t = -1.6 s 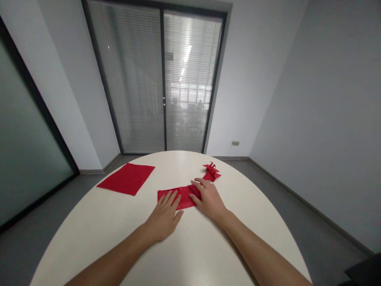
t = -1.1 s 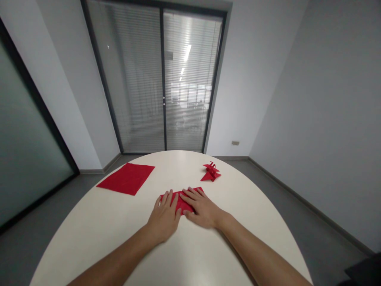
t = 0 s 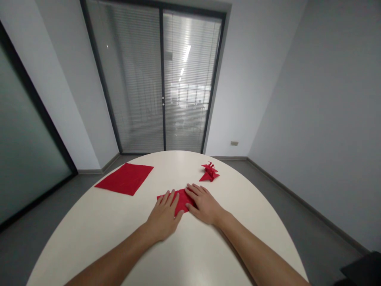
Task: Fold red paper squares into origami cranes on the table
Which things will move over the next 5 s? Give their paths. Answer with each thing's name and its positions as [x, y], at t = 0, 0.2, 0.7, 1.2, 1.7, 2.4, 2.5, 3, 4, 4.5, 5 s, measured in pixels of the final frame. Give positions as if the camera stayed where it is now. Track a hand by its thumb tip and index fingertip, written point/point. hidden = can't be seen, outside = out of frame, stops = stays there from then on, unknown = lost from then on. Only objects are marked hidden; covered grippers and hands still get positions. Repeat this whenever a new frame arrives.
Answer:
folded red paper: [181, 201] [179, 197] [180, 197] [180, 196] [180, 196] [180, 195] [180, 195] [182, 194] [187, 208] [180, 210] [181, 207]
left hand: [182, 210]/[178, 195] [179, 207]/[176, 194] [176, 209]/[180, 196] [180, 209]/[182, 201] [179, 207]/[181, 202] [177, 207]/[179, 202] [177, 204]/[179, 203] [176, 199]/[178, 197] [175, 205]/[183, 201] [173, 211]/[181, 205] [176, 218]/[182, 202]
right hand: [187, 205]/[184, 190] [187, 203]/[182, 196] [189, 204]/[187, 191] [186, 204]/[182, 199] [185, 205]/[182, 200] [186, 208]/[182, 200] [186, 206]/[181, 199] [189, 194]/[185, 195] [192, 192]/[193, 188] [187, 205]/[182, 202] [186, 227]/[179, 205]

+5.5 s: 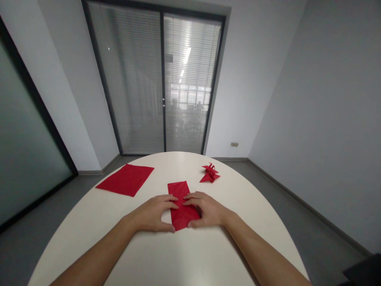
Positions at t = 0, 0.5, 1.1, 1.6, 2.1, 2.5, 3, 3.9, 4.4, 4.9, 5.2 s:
folded red paper: [182, 206] [182, 200] [183, 195] [183, 196] [181, 203] [183, 204] [181, 205] [184, 201] stops
left hand: [173, 232]/[181, 208] [176, 214]/[179, 210] [175, 198]/[176, 200] [175, 199]/[174, 184] [169, 193]/[171, 189] [179, 208]/[184, 196] [176, 206]/[178, 193] [180, 209]/[184, 204] [182, 216]/[183, 214] [182, 218]/[185, 206] [182, 217]/[185, 205]
right hand: [190, 229]/[182, 205] [190, 215]/[184, 205] [190, 197]/[190, 196] [190, 199]/[190, 181] [189, 204]/[187, 186] [190, 205]/[185, 197] [187, 209]/[183, 195] [184, 213]/[188, 195] [194, 201]/[190, 191] [192, 204]/[186, 193] [189, 216]/[188, 193]

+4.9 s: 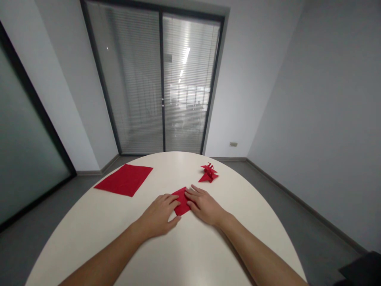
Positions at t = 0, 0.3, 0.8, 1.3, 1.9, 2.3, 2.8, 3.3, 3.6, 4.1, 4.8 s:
folded red paper: [182, 201] [183, 201] [182, 201] [182, 202] [182, 202] [182, 204] [183, 206] [182, 206] [182, 208] [182, 210] [188, 203]
left hand: [179, 217]/[182, 206] [179, 216]/[182, 204] [180, 213]/[182, 205] [178, 216]/[181, 206] [179, 215]/[180, 208] [176, 209]/[179, 206] [173, 201]/[177, 195] [171, 200]/[177, 193] [171, 203]/[181, 199] [175, 204]/[180, 202] [169, 190]/[172, 189]
right hand: [189, 203]/[183, 193] [186, 215]/[185, 192] [186, 215]/[183, 203] [187, 214]/[183, 203] [188, 212]/[183, 204] [189, 203]/[184, 205] [192, 199]/[187, 194] [191, 198]/[187, 193] [189, 202]/[181, 198] [188, 202]/[180, 198] [190, 194]/[188, 194]

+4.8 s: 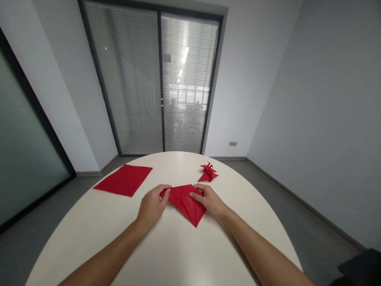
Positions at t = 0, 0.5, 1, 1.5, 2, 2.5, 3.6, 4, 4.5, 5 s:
folded red paper: [187, 203] [187, 208] [189, 207] [182, 204] [178, 204] stops
left hand: [168, 190]/[172, 188] [168, 198]/[170, 199] [173, 209]/[184, 202] [178, 213]/[181, 202] [175, 210]/[179, 194] [177, 215]/[178, 195] [179, 213]/[178, 193] [174, 207]/[179, 195] [175, 210]/[179, 195] [172, 206]/[176, 193]
right hand: [189, 194]/[188, 193] [191, 197]/[191, 192] [193, 196]/[192, 189] [190, 198]/[183, 191] [187, 209]/[175, 199] [175, 228]/[176, 197] [175, 232]/[177, 199] [177, 229]/[180, 198] [178, 224]/[181, 198] [178, 222]/[180, 197]

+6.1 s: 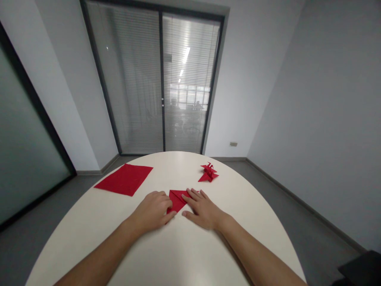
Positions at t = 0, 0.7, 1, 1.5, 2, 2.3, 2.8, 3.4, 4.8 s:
left hand: [176, 213]/[170, 214] [177, 208]/[178, 202] [174, 205]/[176, 203] [175, 204]/[176, 203] [175, 204]/[177, 202] [176, 204]/[177, 202] [176, 202]/[179, 199] [172, 200]/[177, 194] [166, 191]/[172, 188]
right hand: [183, 214]/[182, 195] [185, 204]/[183, 194] [186, 203]/[183, 197] [183, 204]/[183, 198] [185, 204]/[182, 195] [184, 203]/[183, 196] [184, 201]/[182, 193] [187, 202]/[181, 189] [188, 201]/[178, 190]

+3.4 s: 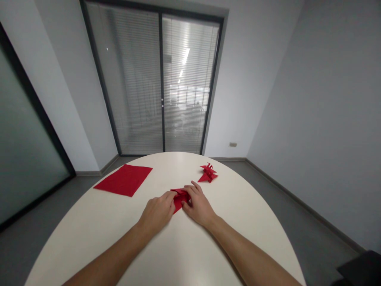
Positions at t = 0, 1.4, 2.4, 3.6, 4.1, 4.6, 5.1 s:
left hand: [171, 201]/[176, 195] [165, 192]/[171, 189] [174, 212]/[180, 201] [175, 210]/[180, 198] [174, 207]/[178, 196] [170, 204]/[176, 196] [169, 204]/[175, 195]
right hand: [186, 203]/[180, 190] [187, 202]/[177, 191] [184, 203]/[178, 199] [183, 210]/[184, 192] [184, 213]/[181, 196] stops

